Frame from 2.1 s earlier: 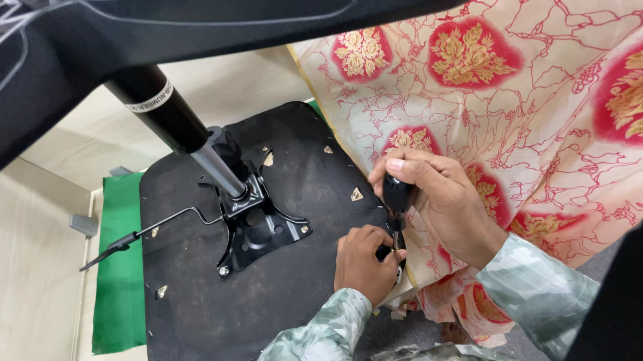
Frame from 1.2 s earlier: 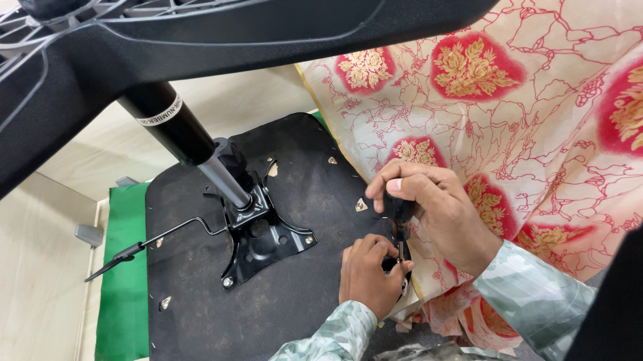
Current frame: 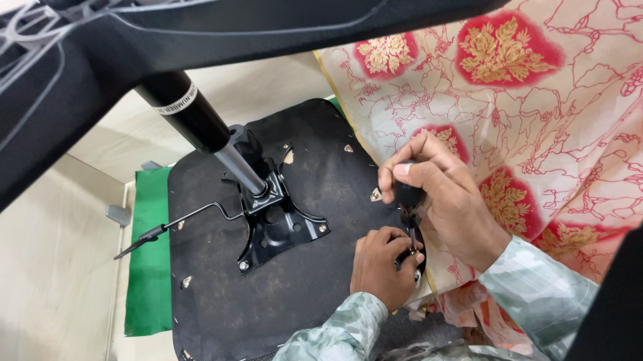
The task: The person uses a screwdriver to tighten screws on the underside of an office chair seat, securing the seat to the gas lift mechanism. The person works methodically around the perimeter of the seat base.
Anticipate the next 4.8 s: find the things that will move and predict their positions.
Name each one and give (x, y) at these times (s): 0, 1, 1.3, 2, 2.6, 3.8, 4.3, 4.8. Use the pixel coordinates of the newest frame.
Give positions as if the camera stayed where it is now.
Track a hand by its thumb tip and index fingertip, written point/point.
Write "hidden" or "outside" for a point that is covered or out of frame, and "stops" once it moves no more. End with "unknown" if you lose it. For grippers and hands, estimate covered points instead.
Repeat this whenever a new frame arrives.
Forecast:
black-handled screwdriver: (409, 203) (426, 208) (420, 212) (418, 206) stops
right hand: (408, 168)/(400, 170) (447, 176)/(418, 178) (436, 179)/(416, 184) (423, 167)/(409, 172) (424, 179)/(393, 169) (429, 166)/(403, 181) (420, 171)/(396, 185) (420, 175)/(406, 172)

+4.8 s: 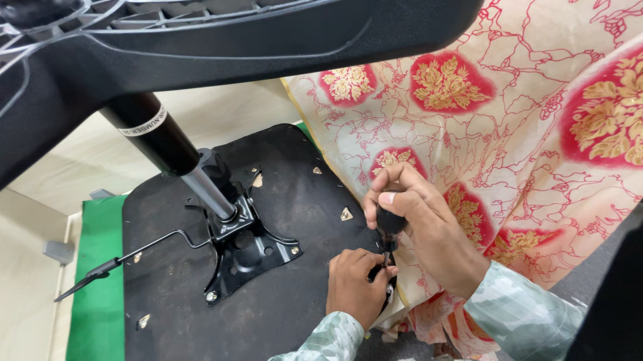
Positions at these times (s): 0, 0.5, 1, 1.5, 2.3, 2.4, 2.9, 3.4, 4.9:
right hand: (391, 196)/(378, 193) (387, 198)/(371, 192) (398, 184)/(380, 195) (398, 183)/(384, 190) (395, 174)/(379, 188) (395, 174)/(377, 186) (391, 182)/(372, 201) (380, 200)/(371, 202) (385, 187)/(368, 210)

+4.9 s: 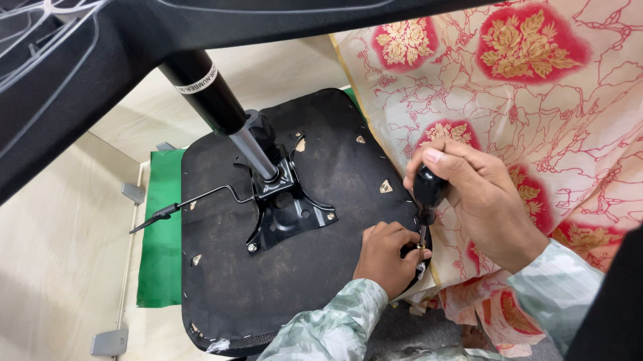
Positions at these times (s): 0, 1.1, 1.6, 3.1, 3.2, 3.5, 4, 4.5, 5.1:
black-handled screwdriver: (428, 198) (426, 206) (425, 196) (461, 206) (463, 208) (457, 203) (450, 196) (450, 189) (433, 199)
left hand: (429, 252)/(418, 244) (427, 248)/(425, 237) (428, 247)/(416, 242) (439, 250)/(434, 244) (440, 250)/(435, 244) (440, 247)/(433, 243) (429, 247)/(428, 239) (432, 250)/(426, 244) (433, 248)/(422, 242)
right hand: (437, 152)/(415, 176) (434, 178)/(412, 171) (433, 156)/(410, 174) (470, 169)/(462, 166) (473, 170)/(468, 170) (467, 164)/(454, 171) (480, 149)/(446, 161) (481, 138)/(442, 158) (435, 156)/(422, 167)

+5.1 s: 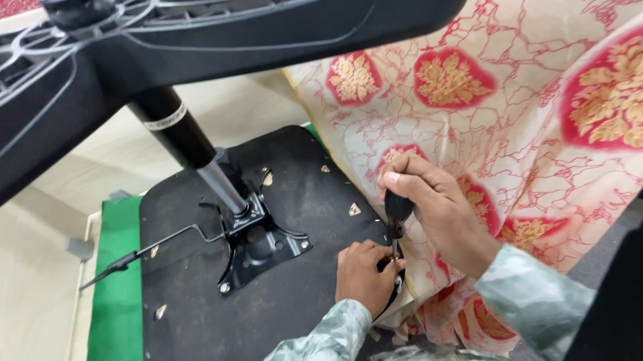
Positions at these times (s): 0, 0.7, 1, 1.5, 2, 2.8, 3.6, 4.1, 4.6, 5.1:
black-handled screwdriver: (397, 214) (385, 216) (387, 213) (393, 211) (389, 218) (393, 210) (400, 206) (400, 207) (395, 202) (394, 199)
right hand: (393, 175)/(384, 186) (374, 180)/(368, 190) (382, 172)/(370, 196) (386, 181)/(383, 185) (386, 188)/(373, 196) (391, 158)/(377, 189) (406, 152)/(382, 184) (402, 174)/(389, 173) (406, 164)/(382, 174) (403, 156)/(382, 168)

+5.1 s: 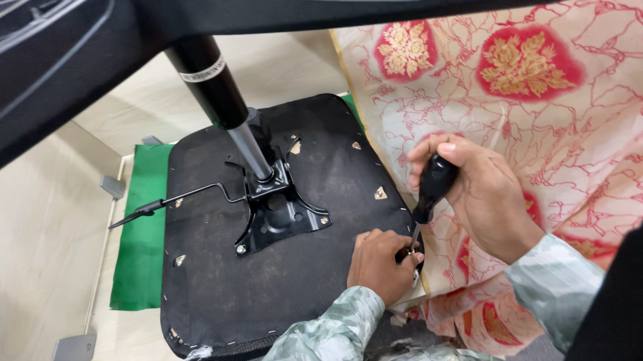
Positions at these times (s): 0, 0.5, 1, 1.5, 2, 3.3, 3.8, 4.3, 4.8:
black-handled screwdriver: (431, 192) (418, 199) (420, 196) (425, 198) (436, 202) (427, 204) (440, 206) (438, 206) (431, 199)
left hand: (421, 255)/(414, 249) (423, 255)/(412, 248) (422, 254)/(413, 249) (424, 259)/(410, 251) (425, 260)/(410, 253) (425, 262)/(414, 253) (427, 265)/(415, 256) stops
right hand: (451, 146)/(423, 156) (430, 155)/(399, 184) (428, 173)/(413, 171) (448, 169)/(424, 165) (461, 162)/(435, 166) (441, 158)/(412, 177) (456, 171)/(437, 168) (464, 175)/(439, 172) (451, 157)/(422, 172)

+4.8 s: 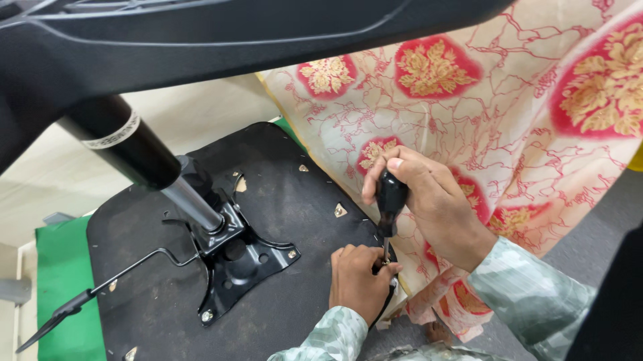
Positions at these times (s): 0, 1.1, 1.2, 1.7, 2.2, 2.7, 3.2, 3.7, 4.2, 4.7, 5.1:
black-handled screwdriver: (390, 205) (393, 212) (393, 214) (409, 207) (403, 210) (387, 207) (385, 203) (400, 201) (407, 205) (412, 212) (407, 211)
left hand: (399, 268)/(386, 262) (399, 265)/(386, 259) (399, 265)/(385, 258) (399, 265)/(389, 258) (390, 263)/(389, 259) (398, 260)/(389, 257) (399, 259)/(394, 251) (403, 259)/(387, 256) stops
right hand: (398, 160)/(374, 180) (396, 173)/(382, 177) (398, 180)/(378, 186) (411, 172)/(395, 182) (403, 177)/(390, 181) (386, 174)/(367, 190) (385, 153)/(363, 194) (402, 173)/(386, 177) (421, 169)/(391, 185) (423, 174)/(398, 185) (411, 170)/(392, 192)

